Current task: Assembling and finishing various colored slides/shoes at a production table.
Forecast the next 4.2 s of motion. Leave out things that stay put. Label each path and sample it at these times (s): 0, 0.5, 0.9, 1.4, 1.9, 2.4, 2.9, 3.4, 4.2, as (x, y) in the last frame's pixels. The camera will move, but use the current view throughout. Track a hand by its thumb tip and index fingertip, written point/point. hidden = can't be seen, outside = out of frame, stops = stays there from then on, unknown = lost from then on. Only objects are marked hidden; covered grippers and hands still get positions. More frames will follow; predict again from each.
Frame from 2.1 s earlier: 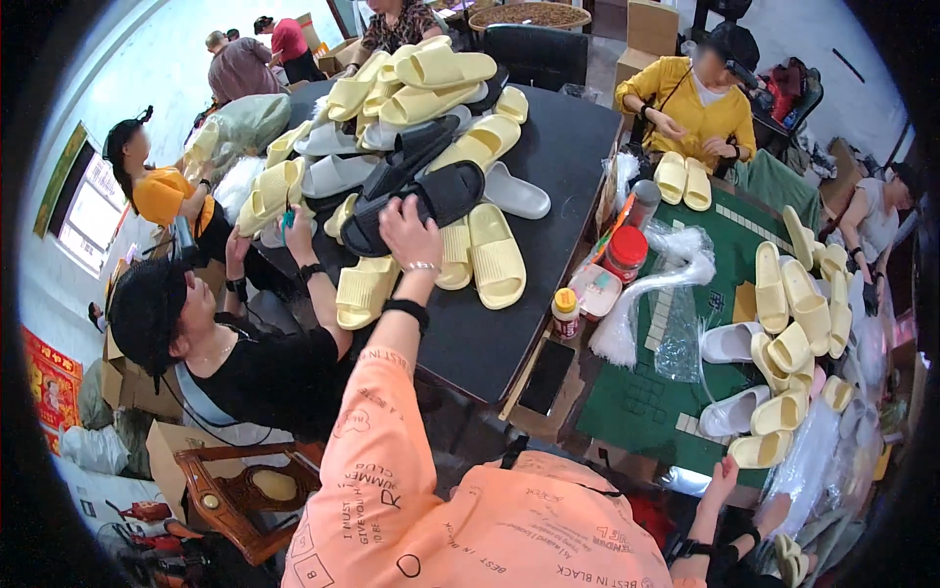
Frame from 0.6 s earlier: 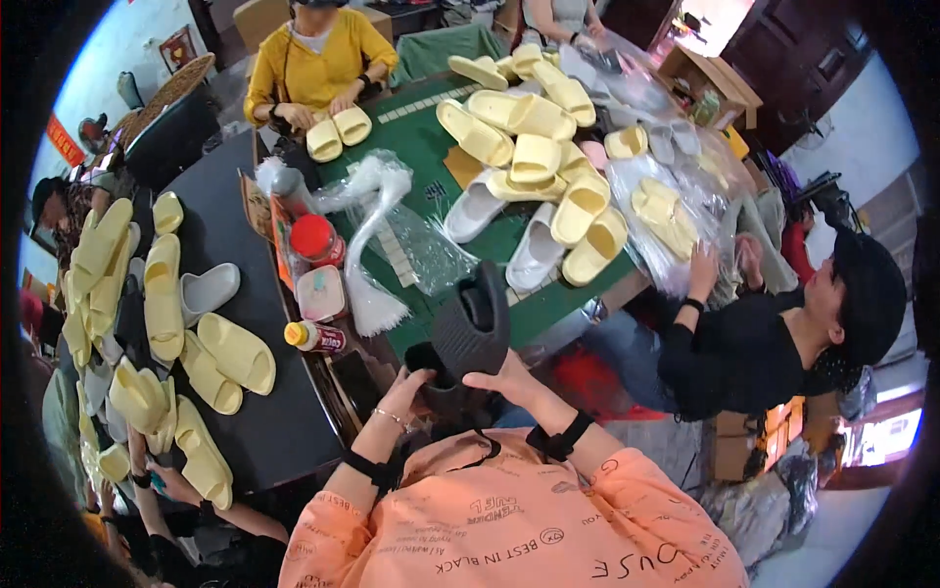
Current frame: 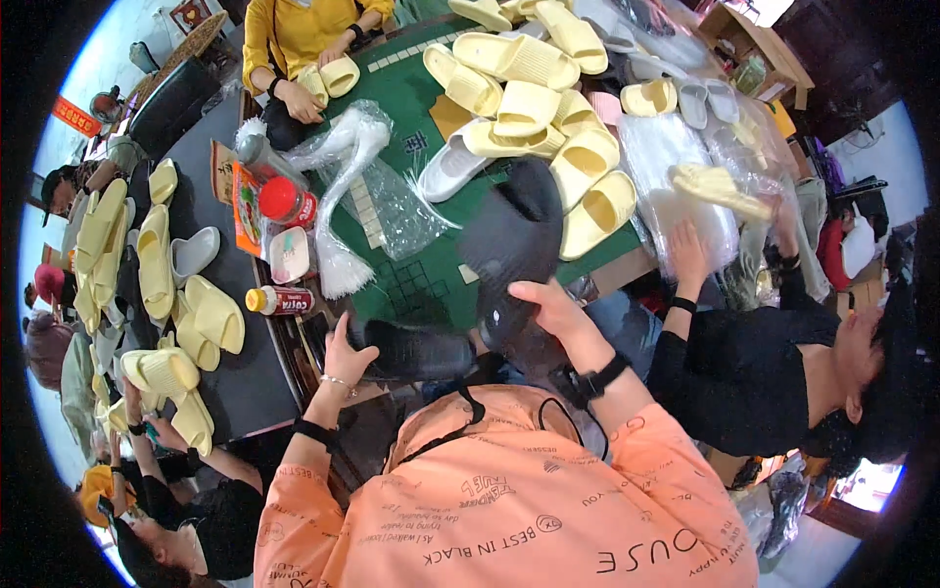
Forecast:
black slide sandal: (416, 350) (413, 307) (428, 291) stops
black slide sandal: (514, 250) (462, 276) stops
thin clear plastic tie: hidden hidden (516, 260) (520, 252) (514, 257) (490, 263) (505, 312) (484, 332) (444, 331)
left hand: (369, 350)/(344, 321) (404, 319)/(397, 261) (505, 282)/(498, 268) (513, 270)/(513, 268) (506, 253)/(508, 254) (504, 282)/(507, 288) (523, 390)/(521, 391) (480, 415)/(483, 415) (439, 326)/(433, 329)
right hand: (513, 288)/(495, 271) (483, 270)/(486, 256) (531, 241)/(533, 230) (527, 241)/(530, 230) (524, 255)/(526, 259) (473, 236)/(468, 251) (474, 215)/(470, 225) (489, 207)/(479, 218) (446, 341)/(451, 358)

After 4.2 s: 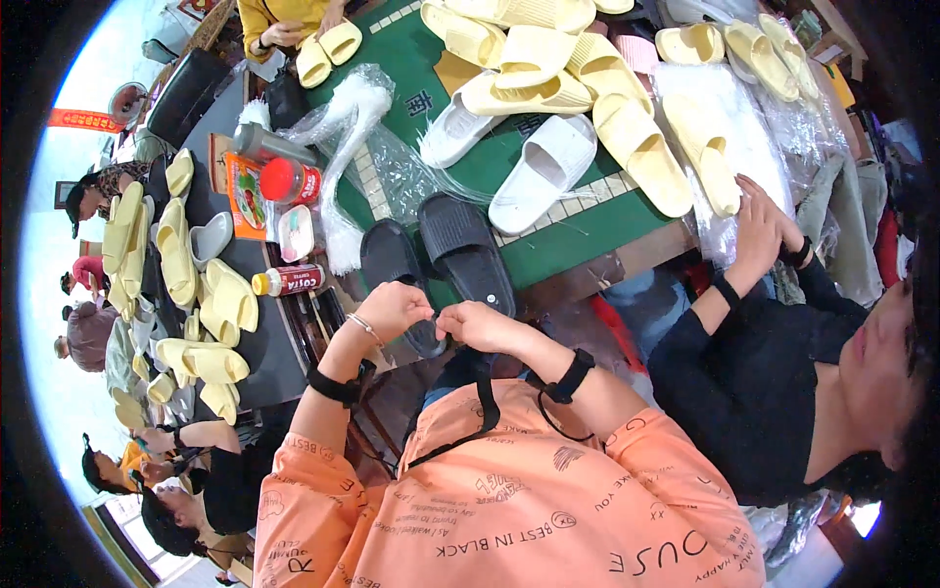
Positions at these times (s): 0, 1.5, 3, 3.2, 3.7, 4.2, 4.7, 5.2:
thin clear plastic tie: (436, 316) (435, 261) (415, 216) stops
left hand: (429, 311)/(425, 313) (416, 211)/(419, 214) (409, 212)/(418, 211) (407, 216)/(417, 213) (401, 218)/(408, 215) stops
right hand: (437, 327)/(446, 343) (482, 304)/(473, 297) (420, 221)/(422, 214) (417, 224)/(424, 221) stops

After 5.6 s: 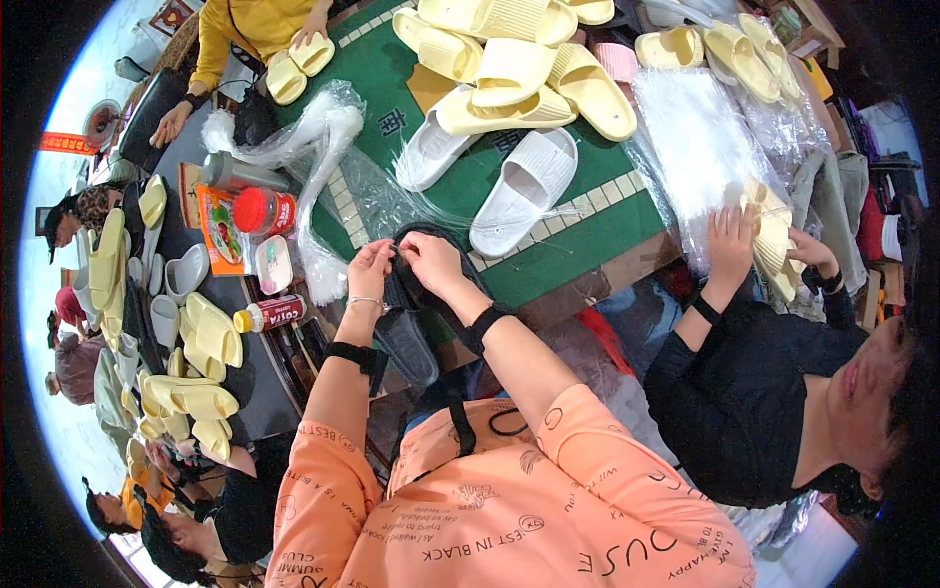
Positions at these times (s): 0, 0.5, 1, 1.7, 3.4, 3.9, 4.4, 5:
yellow slide sandal: (192, 397) (192, 397) (192, 397) (192, 397) (192, 397) (193, 388) (158, 397) (582, 235)
yellow slide sandal: hidden hidden hidden hidden hidden (214, 402) (262, 434) (427, 305)
left hand: (385, 246)/(390, 242) (383, 246)/(385, 242) (383, 249)/(388, 250) (392, 249)/(397, 250) (251, 385)/(249, 379) (225, 392)/(227, 379) (251, 444)/(249, 425) (367, 347)/(372, 335)
right hand: (404, 251)/(406, 250) (400, 250)/(401, 250) (399, 252)/(399, 250) (403, 251)/(403, 251) (450, 298)/(454, 270) (424, 350)/(423, 336) (316, 418)/(291, 356) (581, 244)/(552, 200)

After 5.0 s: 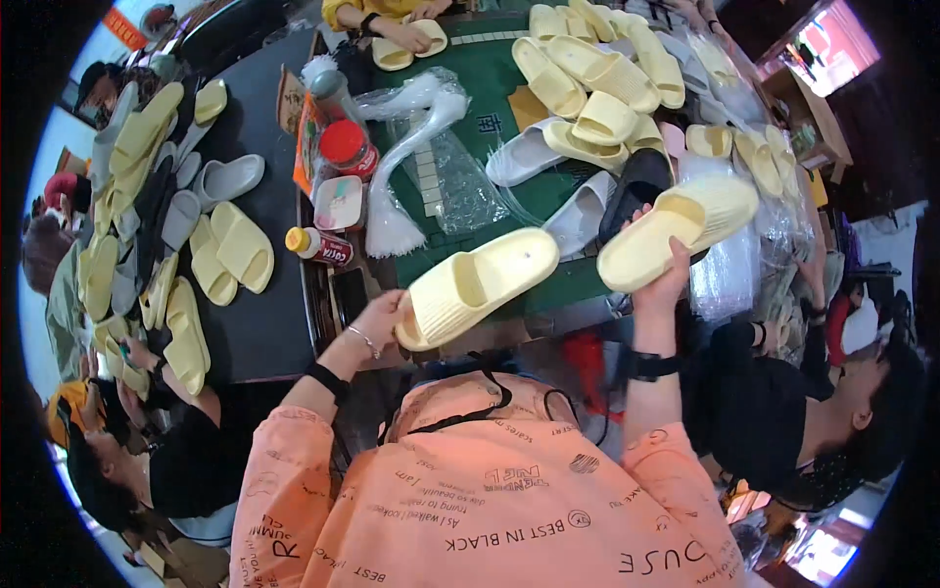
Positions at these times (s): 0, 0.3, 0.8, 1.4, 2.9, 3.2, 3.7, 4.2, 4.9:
yellow slide sandal: (679, 229) (526, 330) (477, 286) (461, 280) stops
yellow slide sandal: (476, 287) (488, 261) (503, 265) stops
thin clear plastic tie: hidden hidden hidden hidden (515, 272) (507, 309) (455, 287) (444, 268) (467, 234)
left hand: (421, 304)/(427, 295) (465, 230)/(466, 218) (433, 285)/(430, 283) (527, 300)/(522, 289) (484, 321)/(484, 324) (512, 323)/(509, 328) (419, 256)/(418, 259) (424, 244)/(422, 243) (466, 234)/(465, 236)
right hand: (663, 243)/(640, 215) (546, 348)/(532, 325) (490, 296)/(493, 293) (586, 280)/(589, 279) (540, 225)/(537, 223) (510, 307)/(508, 325) (497, 312)/(494, 319) (465, 300)/(466, 301) (568, 257)/(567, 259)

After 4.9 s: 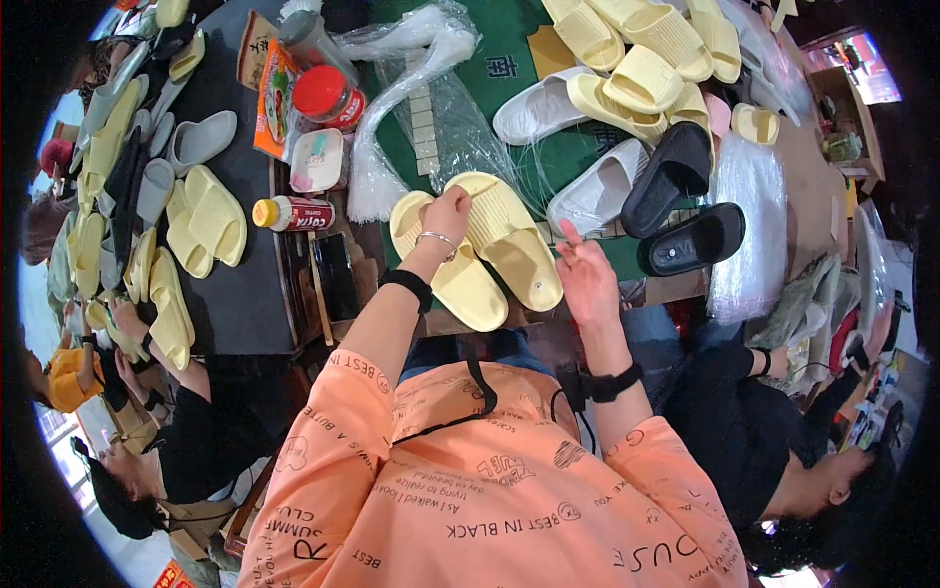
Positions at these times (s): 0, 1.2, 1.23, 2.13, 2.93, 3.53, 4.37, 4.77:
yellow slide sandal: (452, 270) (452, 270) (452, 270) (452, 270) (452, 270) (452, 270) (452, 282) (675, 163)
yellow slide sandal: (507, 240) (507, 240) (507, 240) (507, 240) (507, 240) (507, 240) (507, 238) (723, 196)
thin clear plastic tie: (467, 198) (479, 217) (479, 216) (448, 196) (455, 198) (451, 199) hidden hidden
left hand: (465, 198)/(465, 201) (470, 202)/(472, 206) (469, 202)/(472, 205) (435, 192)/(444, 187) (449, 197)/(451, 195) (443, 200)/(442, 195) (453, 208)/(456, 193) (457, 232)/(453, 204)
right hand: (581, 248)/(580, 250) (491, 237)/(488, 233) (490, 238)/(487, 234) (462, 204)/(460, 203) (458, 205)/(459, 207) (454, 203)/(455, 202) (461, 291)/(469, 275) (682, 175)/(675, 193)

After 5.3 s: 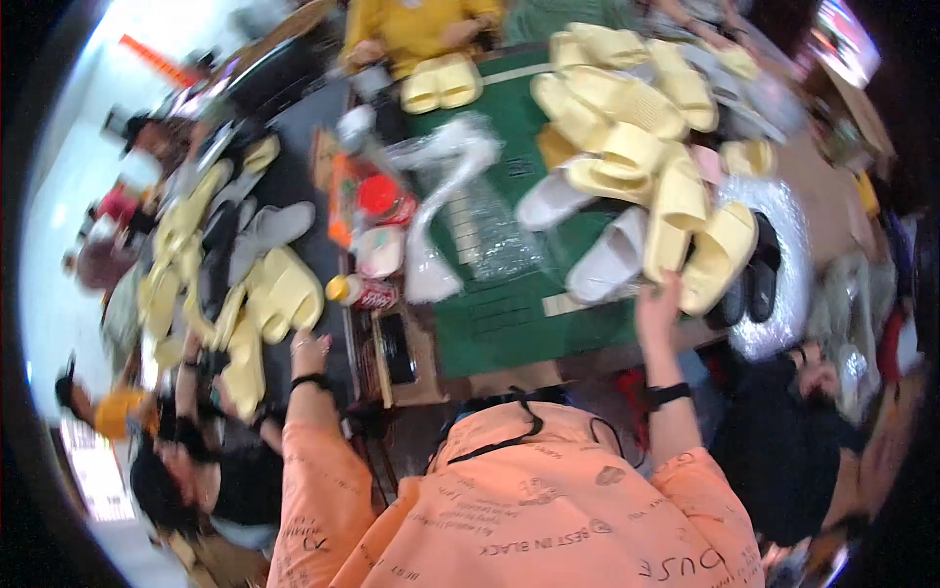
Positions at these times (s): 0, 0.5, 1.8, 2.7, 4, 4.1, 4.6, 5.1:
yellow slide sandal: (294, 288) (253, 312) (230, 330) (436, 400) (485, 331) (485, 335) (485, 316) (485, 316)
yellow slide sandal: (266, 301) (220, 321) (221, 363) (379, 336) (531, 324) stops
thin clear plastic tie: hidden hidden hidden hidden hidden hidden (567, 324) (541, 309)
left hand: (303, 366)/(291, 363) (267, 331)/(260, 320) (222, 398)/(225, 395) (265, 410)/(262, 386) (464, 278)/(470, 268) (453, 277)/(461, 264) (551, 292)/(556, 296) (552, 332)/(553, 339)
right hand: (629, 276)/(645, 255) (595, 342)/(597, 331) (554, 346)/(551, 340) (498, 286)/(485, 281) (574, 329)/(578, 329) (571, 327)/(574, 330) (568, 339)/(572, 338) (532, 277)/(530, 288)

